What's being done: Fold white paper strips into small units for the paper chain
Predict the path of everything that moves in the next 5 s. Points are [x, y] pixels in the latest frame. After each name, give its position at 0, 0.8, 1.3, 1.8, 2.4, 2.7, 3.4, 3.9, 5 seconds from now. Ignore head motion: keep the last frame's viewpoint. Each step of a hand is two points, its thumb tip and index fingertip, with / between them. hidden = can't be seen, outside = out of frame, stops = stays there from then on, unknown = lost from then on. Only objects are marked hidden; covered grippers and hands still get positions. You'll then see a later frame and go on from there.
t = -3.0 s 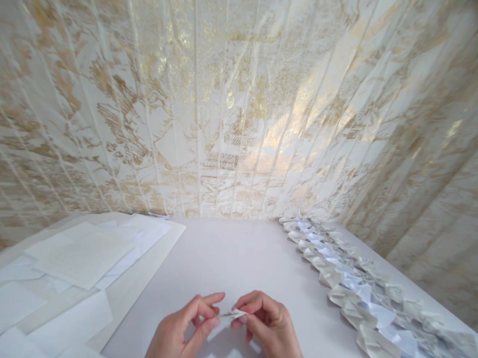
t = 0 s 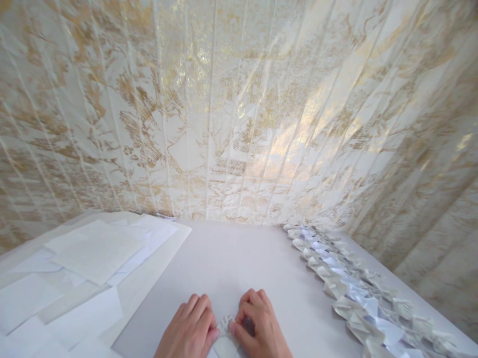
small folded white paper piece: [225, 330] [226, 330] [231, 331] [234, 331] [230, 329] [231, 324] [231, 323] [232, 324] [227, 319]
left hand: [211, 327]/[213, 337] [211, 327]/[224, 321] [212, 325]/[237, 305] [218, 327]/[224, 330] [213, 342]/[217, 342] [217, 331]/[217, 339] [212, 324]/[229, 324] [213, 323]/[228, 325] [220, 325]/[228, 316]
right hand: [234, 326]/[237, 331] [229, 329]/[232, 315] [255, 327]/[242, 313] [233, 340]/[233, 333] [241, 331]/[240, 342] [246, 330]/[244, 334] [246, 326]/[238, 320] [256, 337]/[237, 318] [235, 337]/[225, 320]

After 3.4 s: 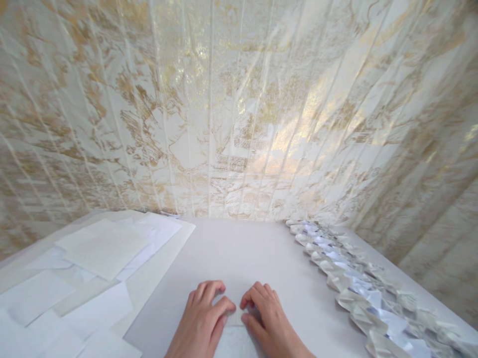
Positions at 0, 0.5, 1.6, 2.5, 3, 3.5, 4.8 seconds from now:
small folded white paper piece: [235, 315] [237, 316] [232, 311] [234, 321] [236, 326] [234, 322] [232, 319]
left hand: [218, 316]/[234, 316] [218, 315]/[233, 317] [225, 317]/[233, 309] [220, 316]/[229, 320] [224, 341]/[234, 328] [227, 338]/[230, 330] [218, 313]/[226, 315]
right hand: [250, 318]/[242, 313] [260, 328]/[241, 310] [240, 328]/[230, 313] [248, 322]/[233, 316] [246, 319]/[240, 331] [249, 325]/[236, 323] [244, 314]/[239, 306]

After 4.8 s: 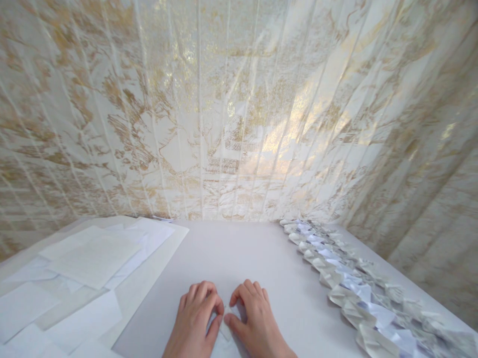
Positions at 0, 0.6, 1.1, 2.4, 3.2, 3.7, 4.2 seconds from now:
small folded white paper piece: [226, 322] [230, 315] [226, 326] [224, 320] [225, 320] [225, 325] [225, 332]
left hand: [212, 317]/[221, 318] [223, 312]/[223, 318] [212, 327]/[217, 333] [206, 332]/[215, 319] [211, 329]/[221, 321] unknown
right hand: [239, 317]/[234, 308] [236, 327]/[231, 316] [230, 317]/[233, 328] [240, 320]/[232, 317] [238, 324]/[229, 311] [229, 327]/[226, 325] [231, 325]/[229, 331]

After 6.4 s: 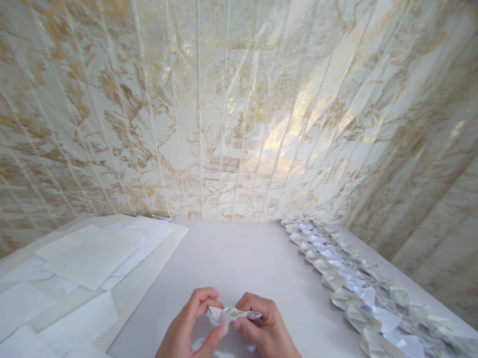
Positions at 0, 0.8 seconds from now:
right hand: [231, 320]/[240, 333] [230, 310]/[236, 322]

